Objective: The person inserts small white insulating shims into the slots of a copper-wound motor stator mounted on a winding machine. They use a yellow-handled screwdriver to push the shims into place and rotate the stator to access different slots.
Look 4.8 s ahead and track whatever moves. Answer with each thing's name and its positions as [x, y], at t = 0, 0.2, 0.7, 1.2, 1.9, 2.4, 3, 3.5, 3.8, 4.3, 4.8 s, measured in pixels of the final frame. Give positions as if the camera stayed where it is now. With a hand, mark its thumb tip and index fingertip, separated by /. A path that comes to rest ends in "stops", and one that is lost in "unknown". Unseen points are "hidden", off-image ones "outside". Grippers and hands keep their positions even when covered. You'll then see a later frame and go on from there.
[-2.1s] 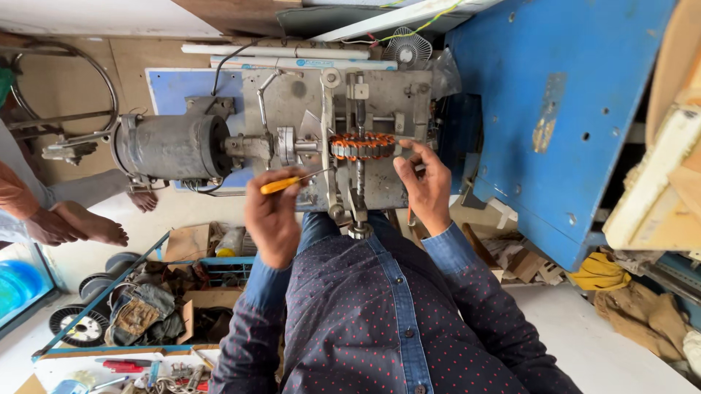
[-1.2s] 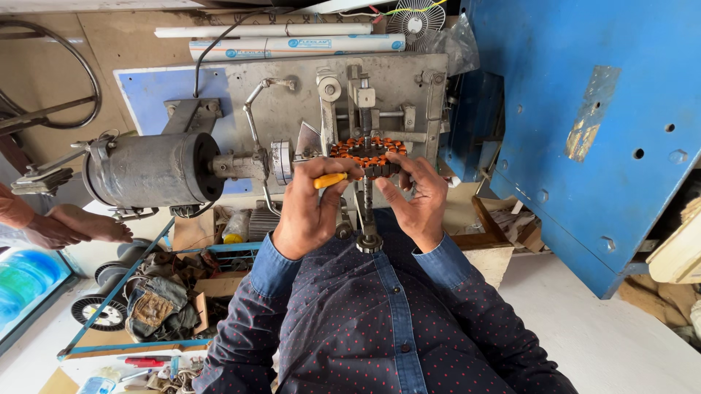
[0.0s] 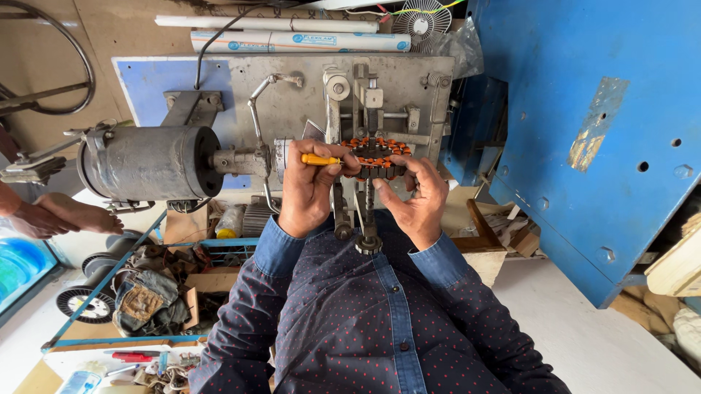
yellow-handled screwdriver: [331, 161] [331, 161] [347, 238] [356, 229] [348, 225] [347, 219] [342, 233] [351, 239] [363, 236] [379, 238] [391, 236]
left hand: [336, 162]/[325, 154] [340, 161]/[328, 152] [356, 223]/[352, 220] [362, 218]/[363, 210] [355, 211]/[354, 208] [356, 206]/[356, 201] [349, 218]/[348, 214] [358, 222]/[358, 216] [368, 226]/[371, 213] [383, 230]/[385, 209] [393, 227]/[392, 209]
right hand: [376, 181]/[394, 157] [377, 180]/[394, 155] [394, 179]/[399, 153] [389, 178]/[392, 156] [384, 174]/[390, 153] [388, 170]/[392, 150] [386, 173]/[395, 149] [382, 177]/[390, 152] stops

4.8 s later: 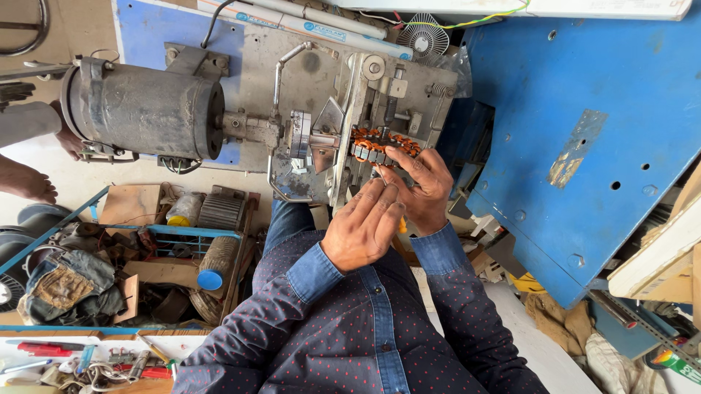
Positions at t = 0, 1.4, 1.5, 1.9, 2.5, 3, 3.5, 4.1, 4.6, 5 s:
yellow-handled screwdriver: [400, 222] [389, 154] [398, 153] [412, 148] [303, 197] [264, 144] [265, 153] stops
left hand: [392, 219]/[397, 199] [379, 160]/[388, 144] [387, 159]/[394, 142] [391, 159]/[403, 135] [314, 196]/[309, 180] [265, 143]/[257, 139] [322, 250]/[321, 243] [370, 229]/[372, 228] [361, 217]/[362, 217] [361, 209]/[361, 208]
right hand: [381, 169]/[393, 147] [377, 174]/[370, 169] [375, 175]/[371, 172] [373, 174]/[374, 171] [378, 181]/[386, 166] [421, 211]/[409, 199] [382, 236]/[371, 204] [380, 231]/[380, 179] [373, 217]/[372, 211] [370, 216]/[372, 212]

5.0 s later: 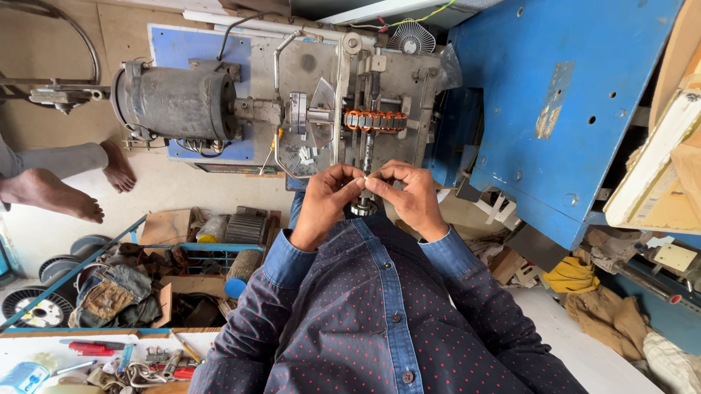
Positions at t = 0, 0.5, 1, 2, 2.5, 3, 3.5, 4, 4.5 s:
small white insulating shim: [365, 178] [368, 167] [364, 167] [363, 133] [365, 133] [365, 133] [366, 134] [366, 136] [364, 184]
left hand: [362, 181]/[362, 182] [367, 178]/[359, 166] [361, 172]/[357, 164] [343, 149]/[357, 130] [344, 151]/[361, 132] [342, 147]/[362, 130] [343, 149]/[362, 129] [343, 153]/[361, 133] [350, 209]/[362, 185]
right hand: [369, 183]/[371, 182] [379, 162]/[374, 167] [368, 170]/[373, 162] [383, 158]/[387, 148] [381, 158]/[384, 149] [370, 152]/[372, 143] [364, 149]/[366, 139] [365, 150]/[366, 143] [375, 184]/[366, 181]

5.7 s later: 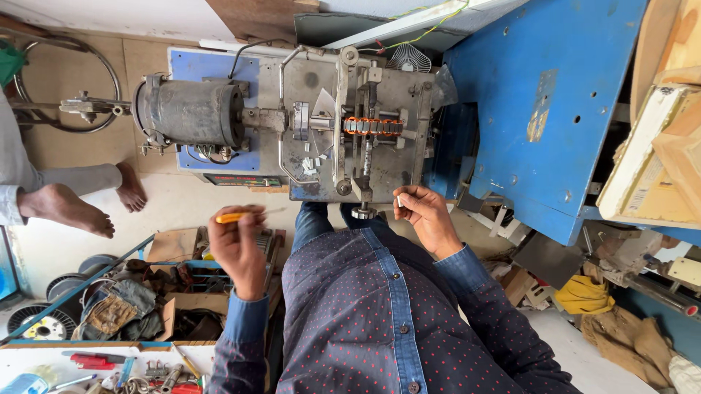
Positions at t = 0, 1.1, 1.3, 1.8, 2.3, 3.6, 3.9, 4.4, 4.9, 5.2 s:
yellow-handled screwdriver: [241, 216] [337, 130] [342, 131] [346, 128] [350, 131] [366, 164] [371, 167] [375, 165] [373, 166] [370, 179]
left hand: [247, 210]/[242, 203] [343, 129]/[338, 120] [346, 131]/[344, 121] [352, 131]/[350, 120] [361, 136]/[353, 125] [365, 165]/[363, 152] [367, 167]/[367, 160] [377, 164]/[374, 156] [377, 164]/[369, 158] [370, 176]/[366, 170]

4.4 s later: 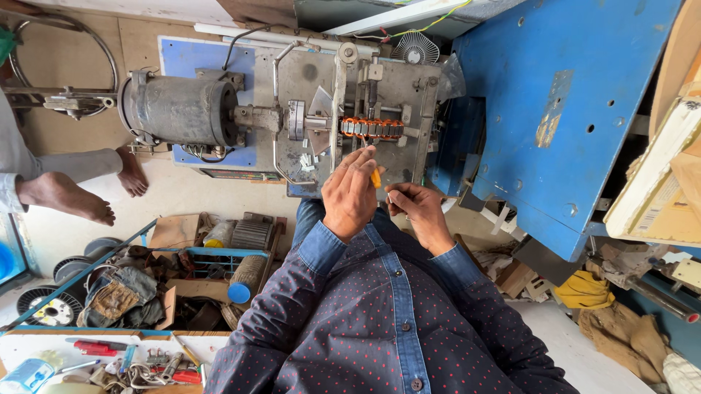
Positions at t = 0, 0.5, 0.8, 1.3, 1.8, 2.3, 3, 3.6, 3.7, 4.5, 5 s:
yellow-handled screwdriver: [372, 170] [370, 171] [367, 186] [265, 159] [267, 143] stops
small white insulating shim: [389, 198] [391, 197] [390, 196] [391, 186] [376, 179] [354, 192] [356, 188] [358, 142] stops
left hand: [375, 168]/[371, 160] [375, 168]/[366, 162] [367, 181]/[363, 175] [267, 154]/[258, 151] [261, 181]/[255, 181] [345, 206]/[350, 190] [351, 191]/[349, 184] [339, 161]/[352, 140] [339, 158]/[355, 138] stops
right hand: [394, 194]/[387, 191] [396, 194]/[389, 189] [396, 193]/[391, 186] [395, 187]/[393, 178] [381, 179]/[378, 171] [363, 192]/[359, 188] [362, 189]/[367, 181] [382, 178]/[387, 167] [381, 180]/[386, 169] [371, 178]/[373, 167] [364, 160]/[365, 150]

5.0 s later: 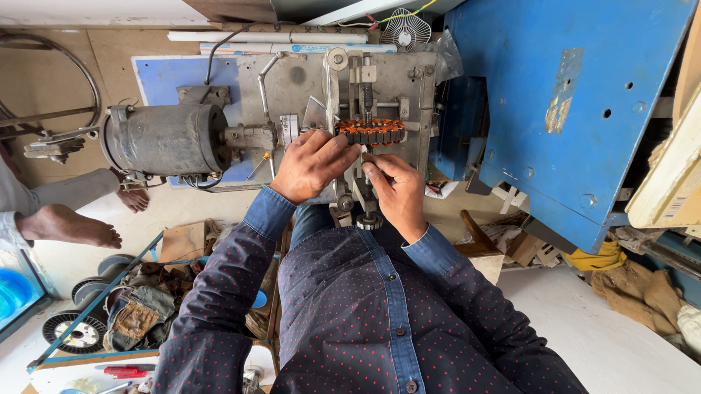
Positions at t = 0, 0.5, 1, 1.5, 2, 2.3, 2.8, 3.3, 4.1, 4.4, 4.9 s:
left hand: [341, 169]/[358, 145] [345, 169]/[360, 145] [344, 172]/[361, 145] [345, 170]/[361, 144] [346, 170]/[363, 145] [347, 170]/[363, 146] [349, 169]/[363, 147] [349, 169]/[363, 146] [351, 166]/[363, 147] [354, 164]/[363, 146] [358, 164]/[365, 146]

